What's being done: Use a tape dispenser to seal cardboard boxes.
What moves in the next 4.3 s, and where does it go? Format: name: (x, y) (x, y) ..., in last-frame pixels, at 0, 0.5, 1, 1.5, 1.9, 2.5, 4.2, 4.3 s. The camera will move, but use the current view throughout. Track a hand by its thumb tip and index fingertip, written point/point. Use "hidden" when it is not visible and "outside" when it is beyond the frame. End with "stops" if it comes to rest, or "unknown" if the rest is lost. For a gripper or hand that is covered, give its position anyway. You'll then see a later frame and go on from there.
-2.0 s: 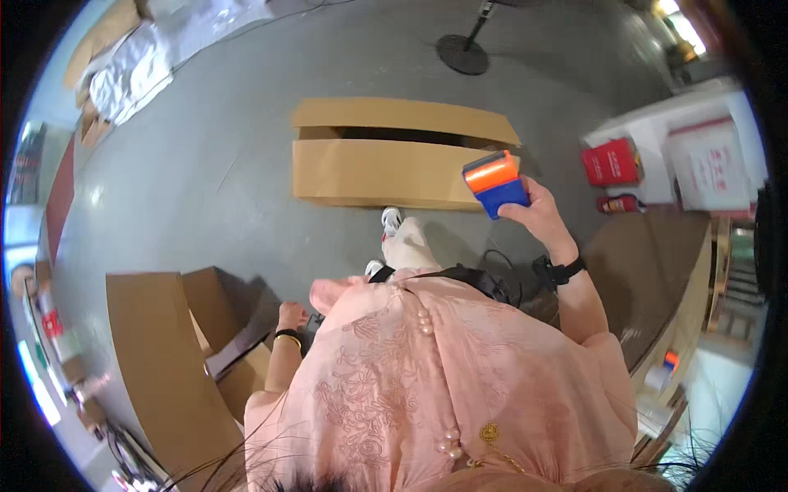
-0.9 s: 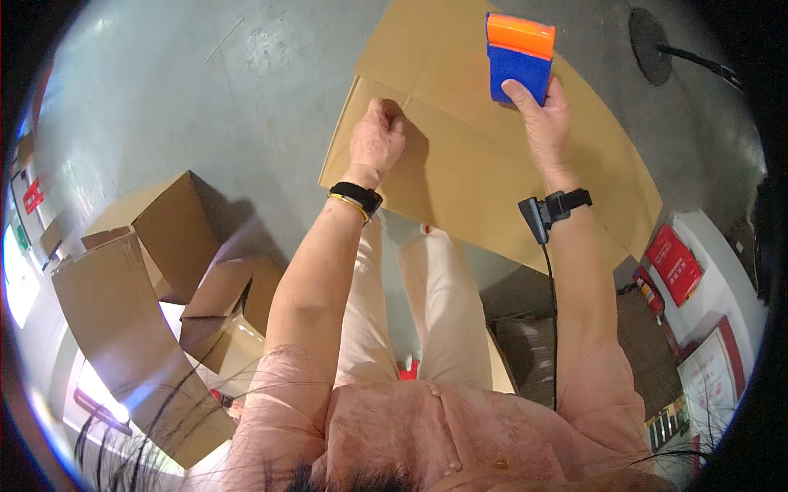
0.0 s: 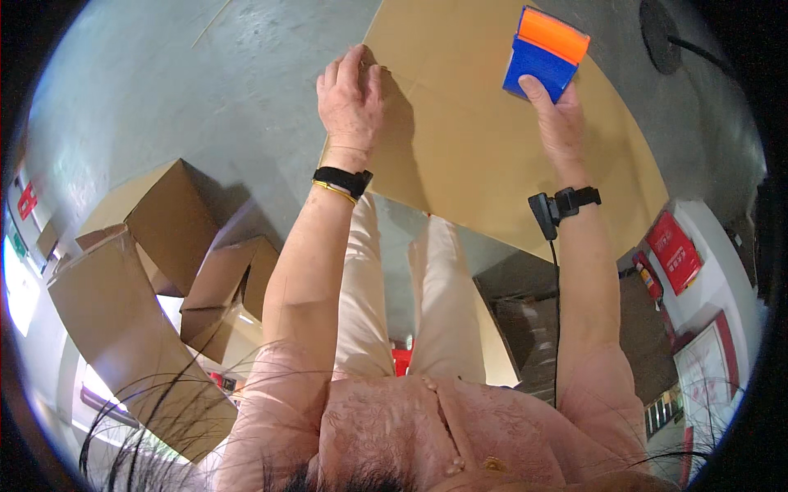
long cardboard box: (486, 123) (516, 135) (603, 171) (569, 175) (584, 188) (562, 176) (526, 135) (523, 133)
left hand: (373, 69)/(355, 49) (367, 68)/(359, 48) (361, 64)/(350, 43) (328, 60)/(314, 38) (314, 50)/(299, 33) (313, 54)/(300, 35) (354, 55)/(339, 35) (359, 54)/(342, 34)
right hand: (522, 74)/(533, 63) (527, 86)/(553, 87) (582, 147)/(607, 138) (632, 240)/(630, 243) (626, 228)/(621, 230) (634, 225)/(628, 227) (565, 123)/(600, 108) (567, 123)/(602, 109)

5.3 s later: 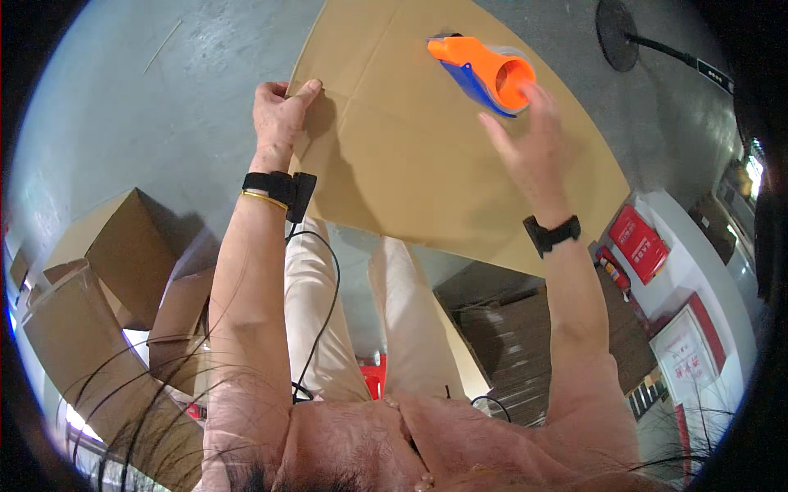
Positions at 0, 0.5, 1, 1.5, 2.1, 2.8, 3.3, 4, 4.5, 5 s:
orange and blue tape dispenser: (485, 74) (415, 67) (332, 96) (319, 96) (327, 104) (317, 106) (321, 101) (319, 100) (340, 107) (343, 107)
long cardboard box: (449, 138) (446, 136) (434, 136) (433, 146) (436, 154) stops
left hand: (317, 82)/(289, 90) (322, 83)/(292, 91) (334, 90)/(304, 93) (324, 94)/(309, 90) (276, 77)/(304, 77) (296, 58)/(310, 64) stops
right hand: (487, 118)/(523, 89) (412, 105)/(440, 77) (349, 111)/(350, 95) (339, 106)/(347, 93) (346, 111)/(358, 99) (335, 117)/(351, 107) (333, 114)/(358, 103) (331, 112)/(355, 103) (355, 117)/(371, 107) (360, 117)/(374, 110)

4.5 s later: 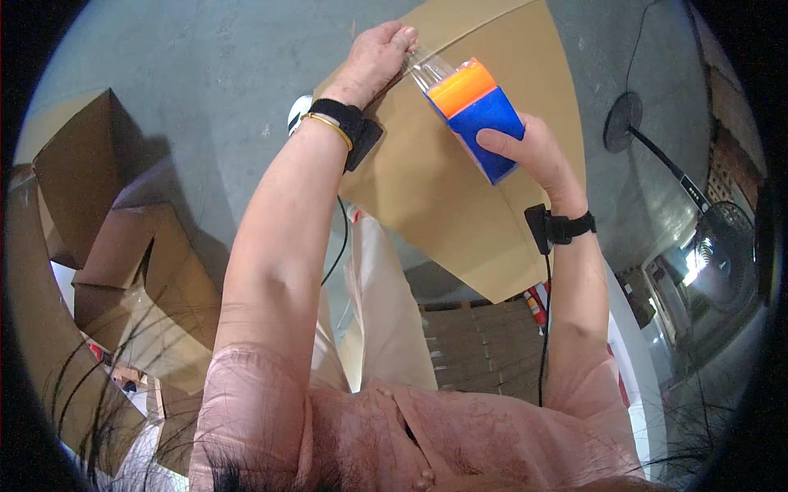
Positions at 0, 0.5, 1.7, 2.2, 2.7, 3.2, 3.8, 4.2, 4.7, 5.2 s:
orange and blue tape dispenser: (478, 119) (481, 121) (466, 125) (463, 131) (500, 187) (505, 199) (497, 195) (498, 200) (500, 222) (527, 268)
left hand: (414, 27)/(410, 34) (413, 26)/(412, 35) (415, 48)/(408, 66) (412, 48)/(397, 61) (398, 47)/(380, 53) (386, 29)/(381, 64) (455, 112)/(474, 86) (463, 132)/(464, 100) (470, 142)/(469, 90) (455, 127)/(480, 91)
right hand: (477, 132)/(475, 122) (482, 134)/(477, 127) (460, 124)/(459, 129) (459, 133)/(455, 139) (500, 193)/(500, 180) (505, 204)/(505, 187) (492, 198)/(494, 194) (492, 199)/(489, 194) (500, 226)/(497, 218) (527, 272)/(528, 256)

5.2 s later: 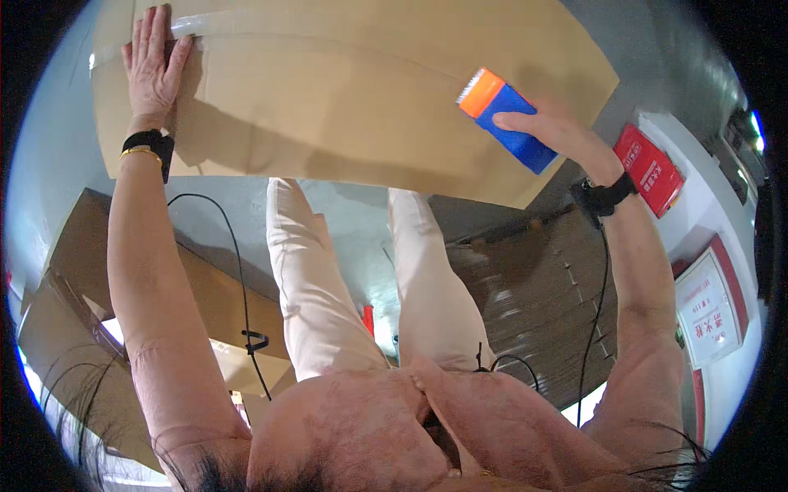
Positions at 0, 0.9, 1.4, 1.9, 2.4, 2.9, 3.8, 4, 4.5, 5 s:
orange and blue tape dispenser: (506, 119) (497, 113) (510, 123) (587, 171) (593, 174) (579, 157) (531, 170) (538, 183) (539, 198) (563, 198)
left hand: (187, 36)/(166, 2) (448, 75)/(456, 38) (436, 72)/(426, 27) (432, 72)/(420, 22) unknown
right hand: (501, 121)/(504, 101) (488, 115)/(490, 108) (506, 128)/(505, 116) (585, 173)/(591, 179) (591, 175)/(592, 180) (577, 160)/(583, 163) (526, 173)/(527, 171) (536, 186)/(535, 177) (539, 201)/(537, 194) (566, 206)/(559, 197)

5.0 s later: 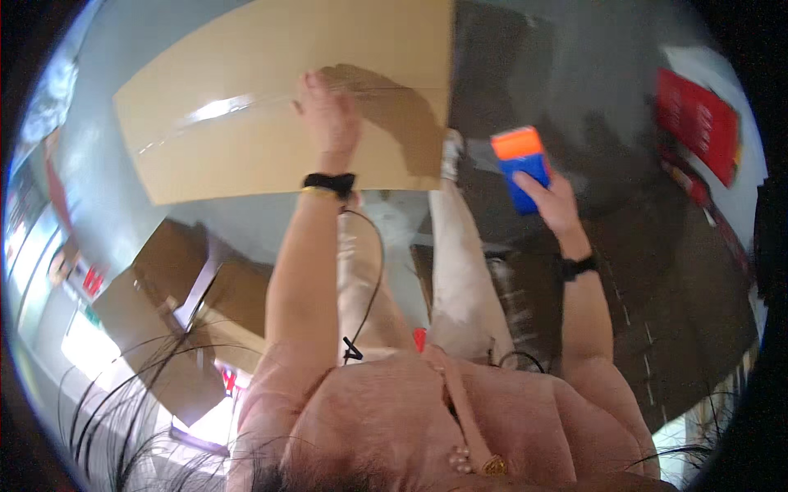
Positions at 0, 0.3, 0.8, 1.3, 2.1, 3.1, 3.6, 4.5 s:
orange and blue tape dispenser: (523, 169) (510, 183) (493, 194) (474, 192) (452, 209) (460, 176) (452, 175) (470, 188)
left hand: (351, 88)/(325, 71) (399, 116)/(410, 114) (466, 138)/(472, 146) (471, 136)/(464, 143) (436, 63)/(426, 65) outside outside outside
right hand: (523, 177)/(524, 169) (508, 201)/(509, 174) (493, 215)/(495, 182) (474, 209)/(471, 196) (446, 220)/(440, 215) (460, 182)/(448, 186) (452, 180)/(444, 185) (471, 191)/(458, 196)

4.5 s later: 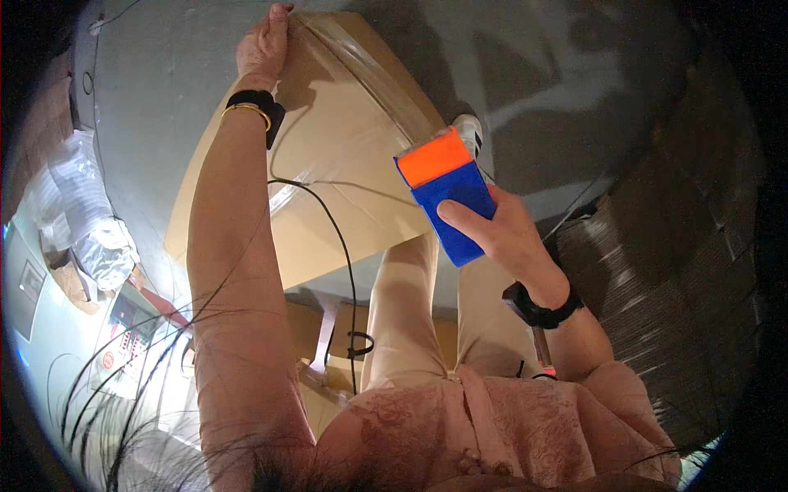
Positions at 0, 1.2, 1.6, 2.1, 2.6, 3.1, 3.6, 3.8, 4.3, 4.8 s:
orange and blue tape dispenser: (448, 194) (457, 217) (472, 240) (467, 305) (507, 307) (447, 197) (424, 178) (418, 177) (419, 171) (423, 169)
left hand: (279, 8)/(287, 5) (264, 8)/(255, 9) (283, 81)/(302, 101) (335, 105)/(364, 137) (355, 67)/(375, 69) outside outside outside/(283, 3) outside (316, 11)/outside
right hand: (441, 205)/(448, 205) (449, 221)/(457, 220) (467, 254)/(473, 248) (464, 340)/(470, 299) (506, 336)/(506, 302) (446, 207)/(443, 199) (419, 187)/(423, 186) (413, 187)/(416, 179) (413, 179)/(419, 183) (413, 169)/(421, 179)

